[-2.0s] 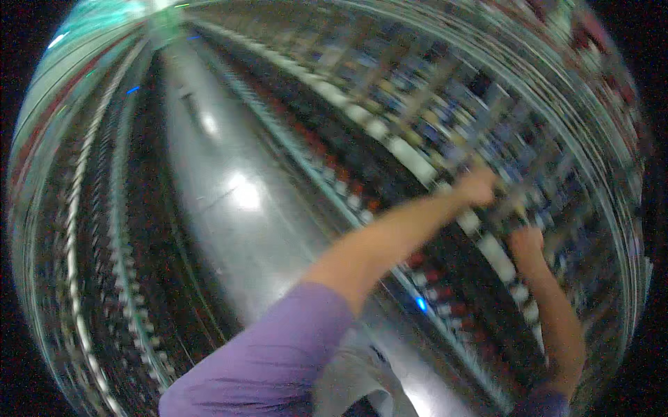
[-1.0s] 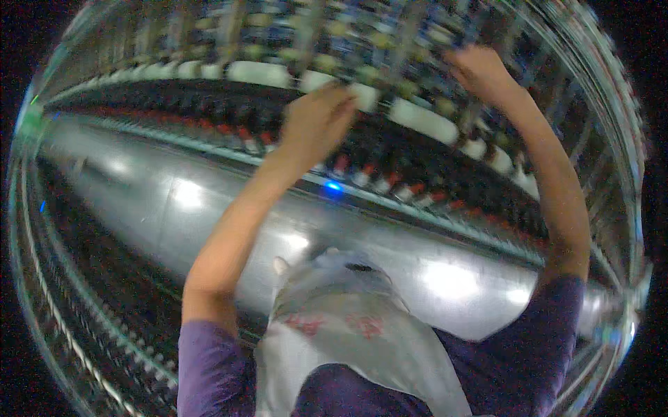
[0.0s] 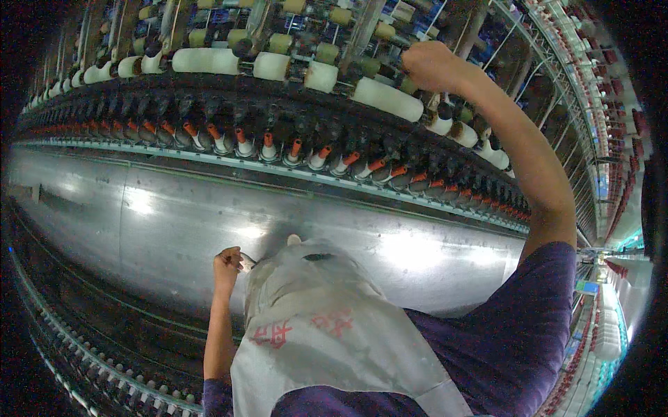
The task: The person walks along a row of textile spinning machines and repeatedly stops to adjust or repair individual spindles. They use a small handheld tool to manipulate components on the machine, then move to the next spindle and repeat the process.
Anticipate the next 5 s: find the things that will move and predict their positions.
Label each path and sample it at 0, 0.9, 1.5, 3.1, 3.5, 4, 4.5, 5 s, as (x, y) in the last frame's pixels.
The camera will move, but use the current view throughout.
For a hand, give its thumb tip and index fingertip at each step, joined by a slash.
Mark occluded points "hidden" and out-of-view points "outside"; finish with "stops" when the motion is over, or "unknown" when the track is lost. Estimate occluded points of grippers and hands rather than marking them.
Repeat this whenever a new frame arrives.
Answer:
small metal hand tool: (248, 260) (179, 227) (142, 206) hidden hidden hidden hidden hidden
left hand: (237, 252)/(240, 252) (208, 280)/(210, 280) (101, 263)/(107, 261) unknown
right hand: (416, 71)/(415, 68) (253, 202)/(243, 193) (147, 213)/(145, 205) (20, 200)/(21, 199) unknown

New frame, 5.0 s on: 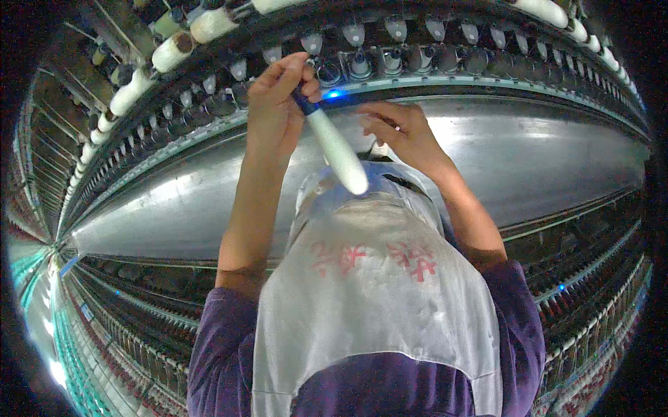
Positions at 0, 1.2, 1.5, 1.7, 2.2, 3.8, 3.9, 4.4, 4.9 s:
blue bobbin with white yarn: (332, 142) (384, 182) (410, 153) (278, 124) (201, 210) (310, 60) (305, 58) (331, 65) (318, 73)
left hand: (296, 62)/(305, 56) (452, 131)/(434, 147) (426, 159)/(419, 157) (308, 131)/(306, 116) (189, 187)/(195, 188) (318, 63)/(313, 54) (318, 61)/(313, 51) (335, 58)/(328, 55) (333, 26)/outside
right hand: (372, 126)/(365, 113) (441, 158)/(441, 151) (557, 137)/(553, 124) (446, 135)/(437, 123) (342, 104)/(338, 96) (440, 65)/(411, 56) (440, 59)/(409, 51) unknown

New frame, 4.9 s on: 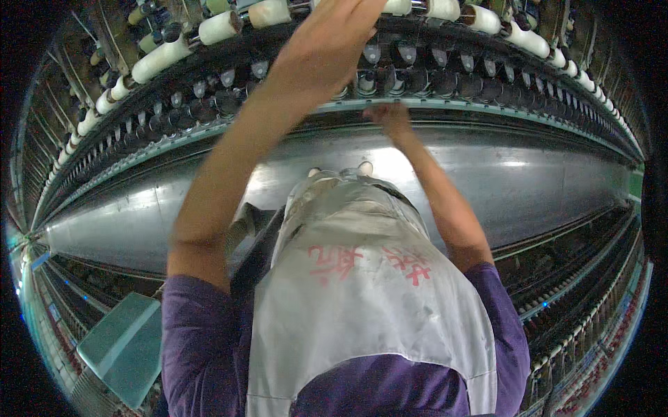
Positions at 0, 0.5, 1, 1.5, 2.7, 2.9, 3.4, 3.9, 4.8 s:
white segmented clearer roller: (388, 6) (377, 189) (270, 154) (335, 33) hidden hidden hidden hidden hidden
orange bobbin with thick white yarn: hidden hidden hidden hidden hidden hidden (540, 312) (540, 312) (562, 300)
left hand: (370, 36)/outside (370, 196)/(419, 176) (278, 160)/(298, 136) (330, 38)/(372, 16) (494, 146)/(494, 138) (556, 192)/(554, 186) (543, 293)/(541, 293) (537, 306)/(539, 308) (552, 317)/(549, 315)
right hand: (366, 108)/(364, 108) (381, 4)/(388, 1) outside (406, 202)/(409, 195) (468, 265)/(465, 266) (454, 288)/(450, 288) (427, 239)/(424, 239) (493, 283)/(495, 280) (544, 286)/(539, 289)

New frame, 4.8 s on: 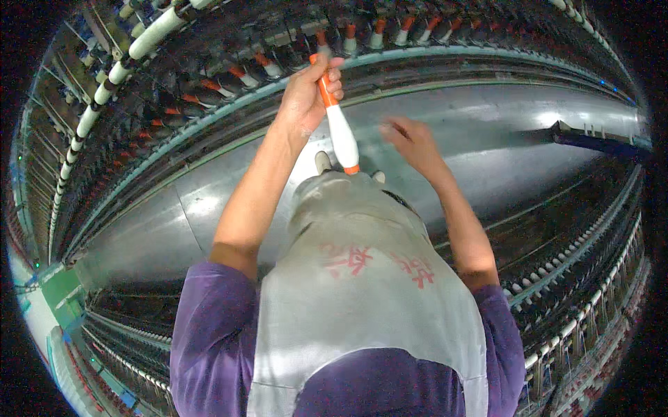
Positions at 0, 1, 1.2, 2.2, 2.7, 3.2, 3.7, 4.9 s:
orange bobbin with thick white yarn: (335, 115) (384, 153) (310, 144) (194, 186) (174, 164) (182, 186) (192, 137) (292, 51)
left hand: (323, 53)/(342, 61) (406, 123)/(406, 135) (343, 139)/(330, 134) (183, 171)/(191, 174) (162, 155)/(164, 158) (170, 169)/(175, 175) (186, 134)/(185, 133) (301, 59)/(292, 45)
right hand: (385, 134)/(386, 123) (445, 49)/(443, 53) (433, 88)/(423, 87) (327, 86)/(321, 84) (316, 83)/(315, 79) (320, 82)/(314, 75) (311, 92)/(308, 90) outside

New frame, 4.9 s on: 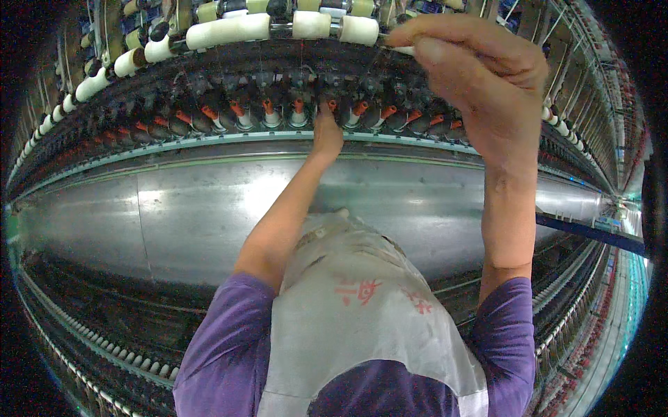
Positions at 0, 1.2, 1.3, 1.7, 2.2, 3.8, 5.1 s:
left hand: (333, 117)/(330, 100) (343, 73)/(334, 70) (344, 76)/(336, 71) (326, 132)/(317, 105) (420, 213)/(426, 209) (545, 195)/(542, 195) (593, 179)/(592, 176)
right hand: (421, 34)/(399, 32) (365, 6)/(370, 8) (367, 17)/(371, 14) (380, 276)/(380, 275) (394, 290)/(394, 290) (542, 253)/(540, 255) (574, 195)/(574, 193)

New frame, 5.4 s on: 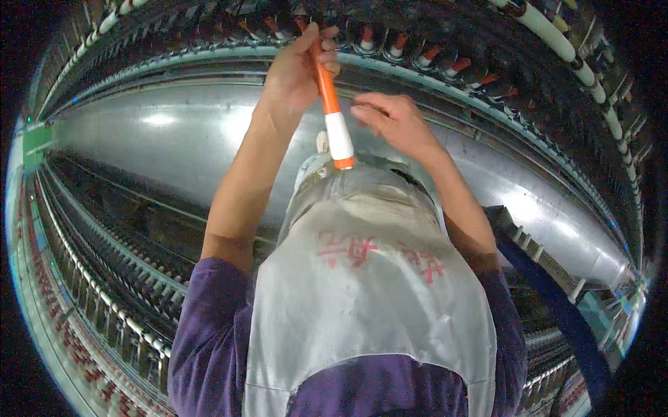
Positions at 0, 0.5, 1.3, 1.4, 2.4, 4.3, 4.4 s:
orange bobbin with thin white yarn band: (328, 96) (339, 107) (318, 81) (317, 80) (345, 102) (258, 59) (272, 56)
left hand: (311, 26)/(334, 30) (320, 49)/(330, 52) (314, 23)/(331, 35) (315, 23)/(331, 34) (356, 81)/(364, 96) (231, 60)/(239, 57) (270, 62)/(282, 56)
right hand: (363, 116)/(360, 113) (352, 152)/(356, 151) (337, 145)/(349, 118) (330, 148)/(348, 119) (450, 16)/(447, 21) (341, 44)/(323, 42) (349, 7)/(331, 7)

